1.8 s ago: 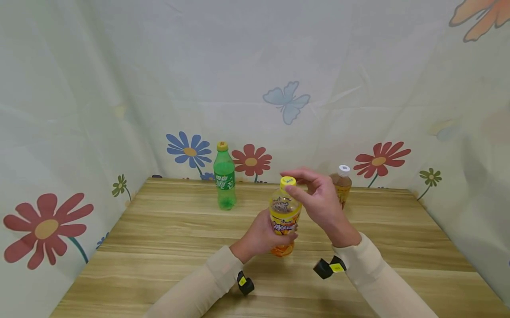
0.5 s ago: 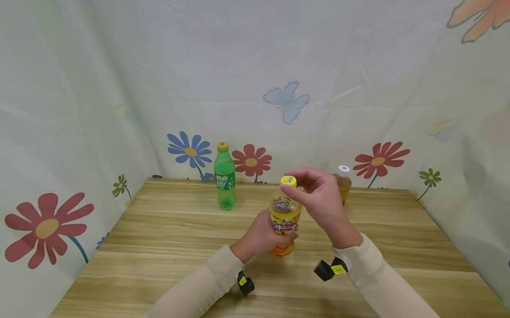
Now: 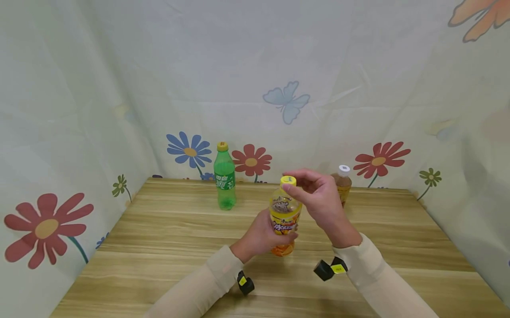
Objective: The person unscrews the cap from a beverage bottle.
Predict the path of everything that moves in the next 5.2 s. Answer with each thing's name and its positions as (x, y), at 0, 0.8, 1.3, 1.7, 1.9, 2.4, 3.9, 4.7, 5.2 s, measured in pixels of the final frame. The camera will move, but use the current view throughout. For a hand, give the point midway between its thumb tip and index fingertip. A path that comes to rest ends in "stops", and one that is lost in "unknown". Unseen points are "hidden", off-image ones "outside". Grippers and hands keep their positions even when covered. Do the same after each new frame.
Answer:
clear bottle with yellow label: (284, 221) (283, 220) (283, 219) (281, 216) (280, 214) (278, 209) (277, 185) (279, 182) (280, 181)
yellow bottle cap: (288, 181) (287, 181) (287, 179) (291, 176) (290, 176) (293, 178) (283, 211) (280, 225) (279, 231)
left hand: (298, 222) (298, 223) (298, 223) (296, 218) (295, 216) (291, 210) (288, 187) (292, 182) (291, 182)
right hand: (287, 180) (287, 182) (288, 178) (291, 174) (290, 176) (294, 178) (285, 211) (282, 225) (281, 231)

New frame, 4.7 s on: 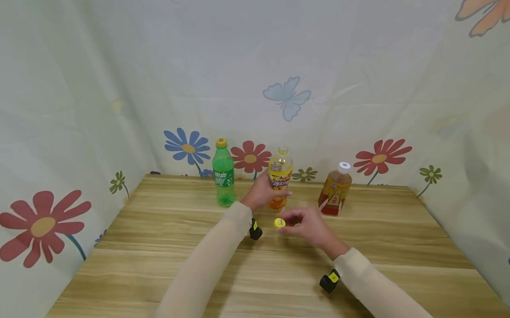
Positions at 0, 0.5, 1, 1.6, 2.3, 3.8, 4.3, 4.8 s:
yellow bottle cap: (280, 223) (278, 229) (278, 231) stops
left hand: (291, 180) (291, 179) (290, 179) (291, 179) (289, 179) (284, 179) (274, 179) (274, 185)
right hand: (281, 223) (280, 229) (280, 231) (279, 232) (278, 233) (279, 232) (281, 223) (295, 209)

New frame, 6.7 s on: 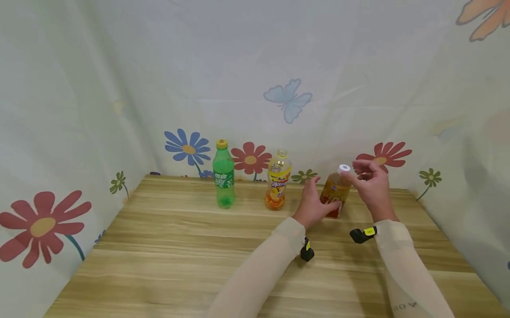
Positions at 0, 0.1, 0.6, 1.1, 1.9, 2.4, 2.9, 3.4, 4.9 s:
brown tea bottle with amber label: (335, 192) (335, 192) (335, 192) (335, 192) (327, 192) (316, 205) (302, 215) (290, 224) (284, 230)
white bottle cap: (344, 169) (344, 169) (344, 169) (343, 170) (337, 169) (325, 175) (310, 185) (297, 193) (290, 201)
left hand: (331, 187) (333, 187) (337, 188) (338, 191) (332, 193) (321, 203) (308, 213) (298, 221) (296, 225)
right hand: (348, 166) (348, 167) (344, 167) (343, 170) (336, 168) (322, 174) (309, 186) (297, 193) (288, 201)

